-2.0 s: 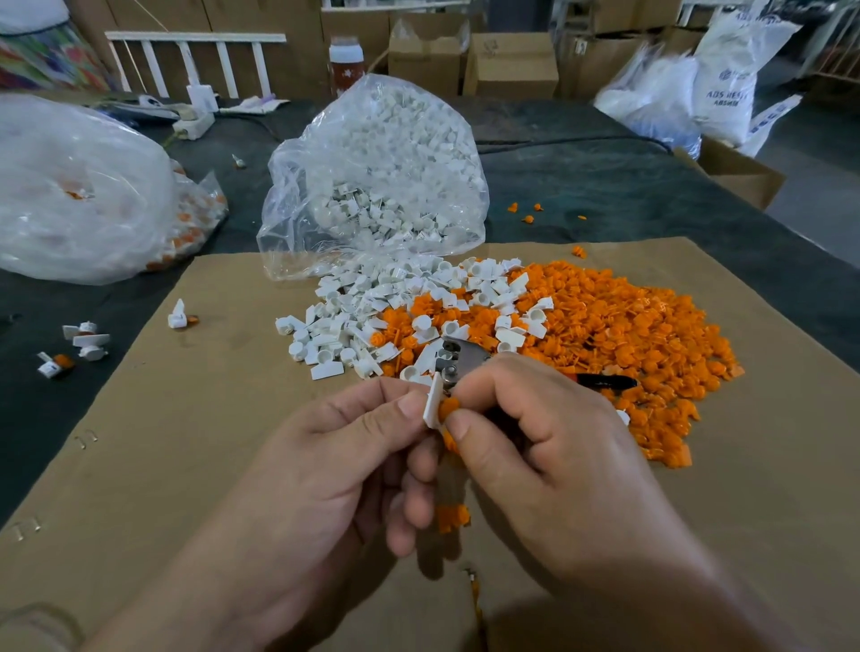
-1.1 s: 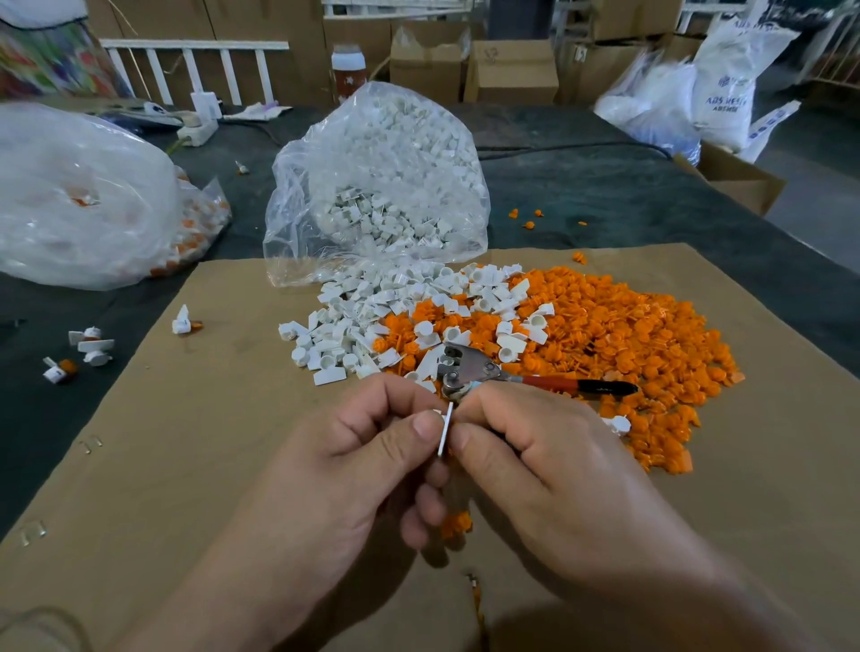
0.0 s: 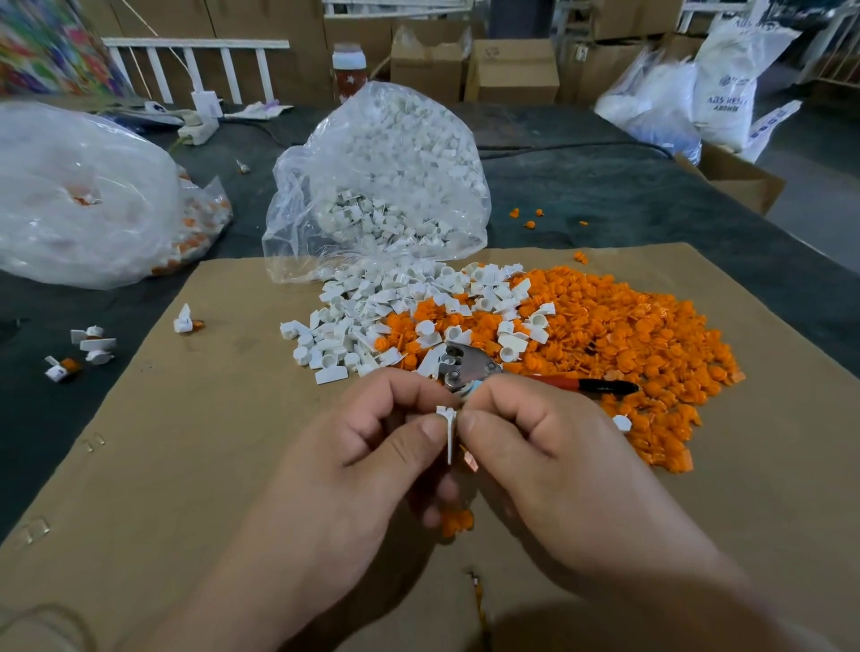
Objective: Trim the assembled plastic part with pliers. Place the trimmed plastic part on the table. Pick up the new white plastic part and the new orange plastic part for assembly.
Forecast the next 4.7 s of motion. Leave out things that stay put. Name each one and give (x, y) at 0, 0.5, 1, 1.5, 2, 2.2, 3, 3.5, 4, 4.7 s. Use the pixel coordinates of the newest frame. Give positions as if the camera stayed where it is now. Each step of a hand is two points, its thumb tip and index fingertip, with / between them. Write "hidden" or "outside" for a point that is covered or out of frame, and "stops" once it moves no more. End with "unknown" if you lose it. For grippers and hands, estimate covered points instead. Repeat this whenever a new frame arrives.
white and orange plastic part: (449, 429) (512, 360) (719, 411) (733, 417) stops
white plastic part: hidden hidden (394, 409) (399, 422) (400, 418) (407, 412) (420, 406) (437, 410) (446, 418) (423, 412)
orange plastic part: hidden hidden hidden hidden (470, 432) (469, 429) (472, 401) (466, 412) (463, 414) (443, 422)
left hand: (442, 423)/(455, 415) (402, 398)/(415, 389) (387, 405)/(383, 402) (400, 434)/(414, 415) (396, 422)/(409, 397) (410, 419)/(421, 400) (433, 440)/(433, 388) (447, 435)/(447, 389) (463, 449)/(459, 407) (477, 481)/(451, 417)
right hand: (456, 415)/(460, 460) (529, 355)/(519, 384) (737, 398)/(751, 424) (396, 519)/(442, 483) (468, 409)/(442, 411) (464, 406)/(442, 415) (481, 389)/(463, 410) (477, 410)/(460, 413) (467, 419)/(458, 422) (455, 432)/(435, 429)

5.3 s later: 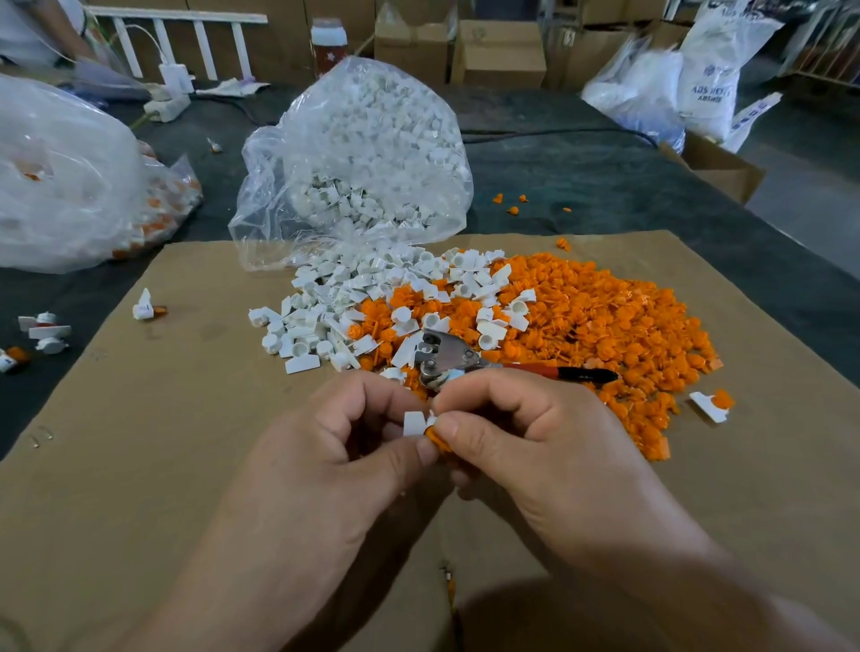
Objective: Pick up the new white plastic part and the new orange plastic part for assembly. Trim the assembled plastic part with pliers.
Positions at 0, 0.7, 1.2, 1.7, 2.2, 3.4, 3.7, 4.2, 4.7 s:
red-handled pliers: (457, 358) (470, 379) (470, 341) (439, 392) (438, 389) (451, 402) (448, 403) (456, 371) (455, 365)
white plastic part: (415, 423) (359, 385) (326, 368) (299, 351) (301, 352) (331, 355) (323, 354) (369, 396) (427, 426)
orange plastic part: (437, 437) (382, 391) (349, 371) (324, 353) (326, 354) (355, 366) (347, 367) (388, 403) (398, 407)
left hand: (456, 443)/(428, 406) (392, 417)/(383, 398) (390, 417)/(363, 380) (360, 388)/(340, 357) (347, 381)/(341, 358) (356, 386)/(357, 364) (358, 377)/(353, 358) (383, 410)/(387, 416) (428, 418)/(429, 426)
right hand: (436, 424)/(423, 414) (516, 428)/(503, 345) (509, 398)/(511, 332) (488, 439)/(470, 349) (491, 439)/(464, 351) (486, 446)/(479, 432) (476, 445)/(479, 431) (449, 405)/(475, 358) (435, 418)/(426, 432)

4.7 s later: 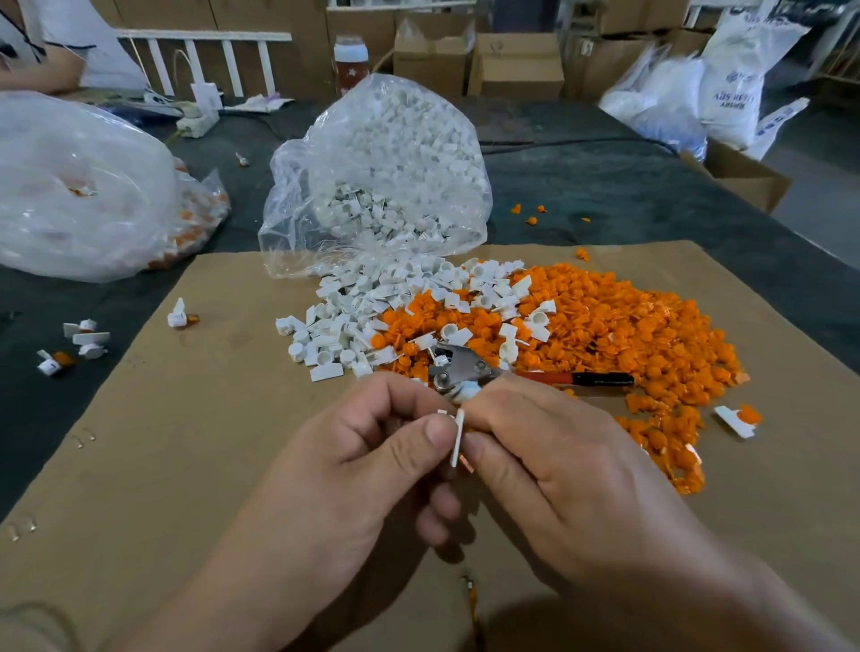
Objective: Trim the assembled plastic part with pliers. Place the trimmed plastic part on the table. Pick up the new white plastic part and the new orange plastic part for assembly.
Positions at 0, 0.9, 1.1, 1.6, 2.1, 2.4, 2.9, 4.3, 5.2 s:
white plastic part: (457, 437) (448, 427) (462, 436) (287, 333) (127, 336) (88, 359) stops
orange plastic part: (426, 417) (456, 429) (471, 430) (304, 335) (158, 357) (80, 368) hidden hidden hidden
white plastic part: hidden hidden hidden hidden hidden (437, 444) (433, 442) (435, 386) (446, 404)
orange plastic part: hidden hidden hidden hidden hidden hidden (455, 444) (486, 398) (469, 410)
left hand: (454, 428)/(453, 436) (454, 414)/(454, 427) (455, 432)/(462, 441) (294, 338)/(309, 359) (206, 318)/(222, 325) (460, 467)/(455, 429) (442, 436)/(445, 413) (427, 406)/(428, 396) (455, 453)/(449, 403)
right hand: (460, 428)/(450, 441) (464, 443)/(459, 444) (470, 438)/(477, 478) (443, 468)/(445, 431) (422, 463)/(430, 429) (438, 452)/(459, 441) (456, 454)/(457, 446) (495, 382)/(441, 404) (482, 410)/(474, 422)

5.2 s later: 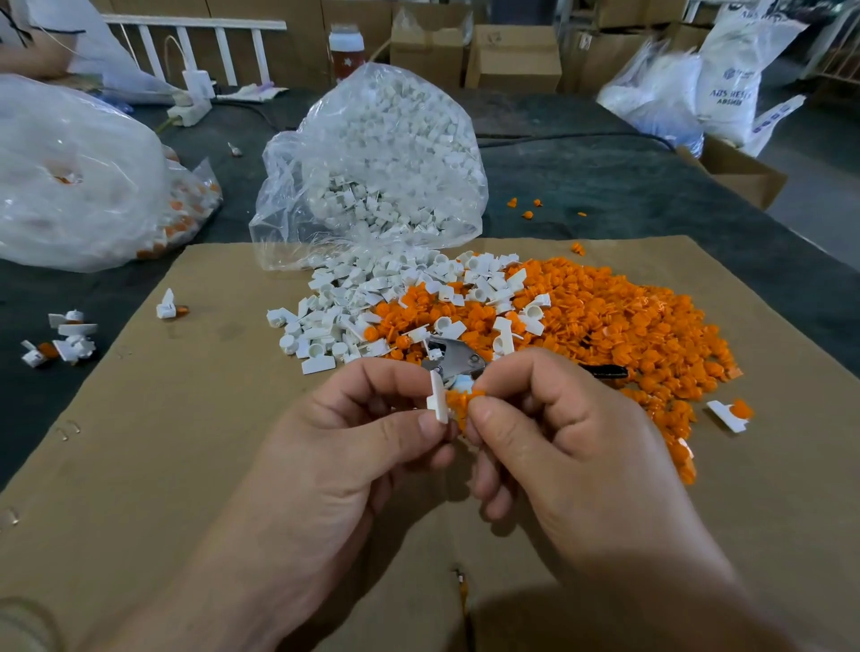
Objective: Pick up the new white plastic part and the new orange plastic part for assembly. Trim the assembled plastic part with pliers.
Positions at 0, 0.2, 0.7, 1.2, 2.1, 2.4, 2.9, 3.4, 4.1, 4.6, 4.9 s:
red-handled pliers: (461, 362) (461, 362) (461, 362) (461, 362) (469, 378) (478, 388) (496, 362) (475, 392) (472, 399) (475, 412) (476, 416)
white plastic part: (438, 397) (446, 406) (444, 406) (443, 406) (404, 395) (370, 378) (374, 379) (345, 358) (356, 363) (371, 375) (375, 376)
orange plastic part: (461, 402) (463, 411) (461, 410) (459, 410) (426, 405) (389, 385) (395, 388) (366, 367) (376, 377) (386, 392) (389, 393)
left hand: (446, 445)/(441, 396) (457, 457)/(441, 400) (464, 448)/(447, 409) (459, 465)/(445, 412) (429, 436)/(420, 405) (392, 417)/(392, 393) (414, 438)/(398, 391) (365, 406)/(365, 371) (367, 399)/(375, 376) (389, 410)/(392, 391) (377, 405)/(393, 394)
right hand: (474, 402)/(466, 415) (468, 419)/(468, 431) (463, 412)/(452, 423) (455, 419)/(448, 424) (483, 412)/(479, 359) (507, 438)/(517, 352) (535, 396)/(531, 351) (515, 442)/(488, 364) (515, 453)/(478, 368) (506, 450)/(489, 397) (496, 445)/(516, 445)

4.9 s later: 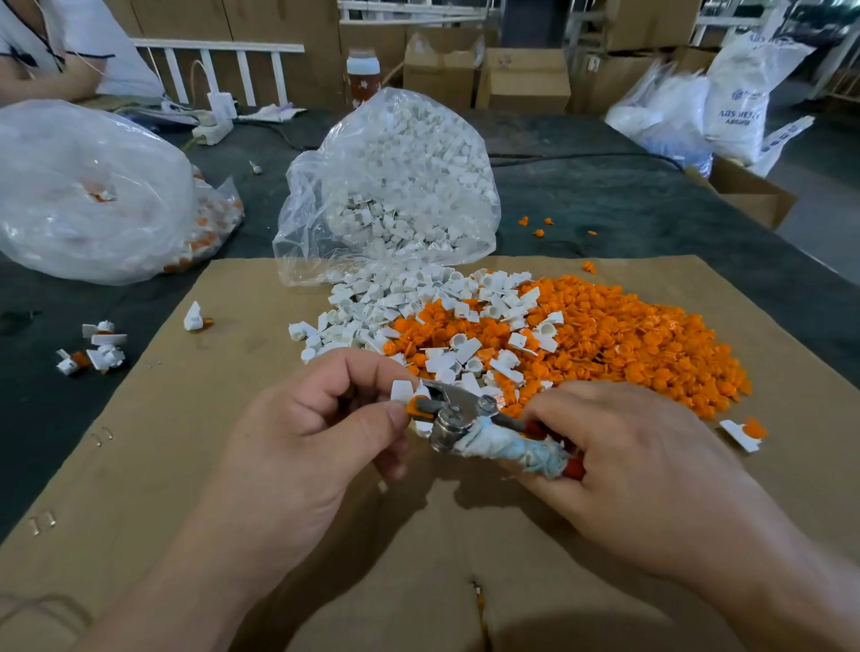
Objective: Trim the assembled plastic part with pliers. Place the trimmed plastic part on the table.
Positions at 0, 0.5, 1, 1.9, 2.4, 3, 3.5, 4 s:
red-handled pliers: (494, 430) (495, 409) (475, 412) (481, 400) stops
white plastic part: (403, 391) (367, 373) (422, 419) (485, 454) (272, 345) (118, 368) stops
orange plastic part: (418, 407) (383, 384) (439, 430) (335, 367) (286, 337) (114, 375) stops
white plastic part: hidden hidden hidden hidden hidden (420, 425) (426, 442) (435, 450)
left hand: (401, 418)/(417, 408) (368, 395)/(380, 385) (424, 439)/(435, 438) (477, 443)/(476, 426) (295, 352)/(311, 363) (416, 422)/(409, 392) (428, 452)/(422, 445) (453, 450)/(436, 447)
right hand: (515, 460)/(532, 459) (497, 449)/(527, 414) (476, 439)/(488, 400) (484, 452)/(504, 495) (473, 453)/(476, 441) (519, 453)/(540, 452) (523, 449)/(508, 461) (519, 451)/(508, 462)

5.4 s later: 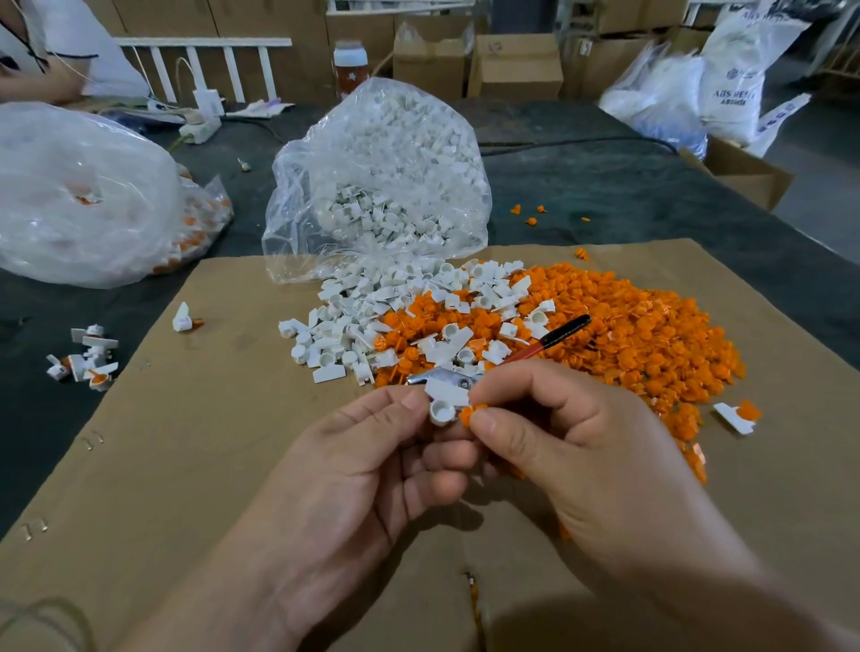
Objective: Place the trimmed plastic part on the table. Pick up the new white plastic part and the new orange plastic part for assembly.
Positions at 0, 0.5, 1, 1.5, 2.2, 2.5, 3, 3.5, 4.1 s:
white plastic part: (445, 401) (454, 401) (452, 398) (453, 392) (449, 402) (456, 413) (452, 413) (456, 426) (442, 411)
orange plastic part: (470, 417) (464, 417) (485, 402) (497, 397) (472, 409) (472, 418) (465, 425) (466, 447) (455, 428)
left hand: (435, 397)/(467, 403) (446, 411)/(464, 398) (440, 396)/(463, 409) (440, 400)/(461, 407) (459, 462)/(455, 410) (467, 439)/(450, 405) (469, 444)/(455, 402) (455, 439)/(462, 422) (457, 444)/(437, 440)
right hand: (479, 422)/(468, 399) (469, 424)/(460, 418) (502, 403)/(476, 402) (505, 393)/(485, 405) (480, 414)/(471, 405) (474, 416)/(465, 426) (467, 427)/(460, 441) (461, 437)/(447, 424) (479, 409)/(465, 378)

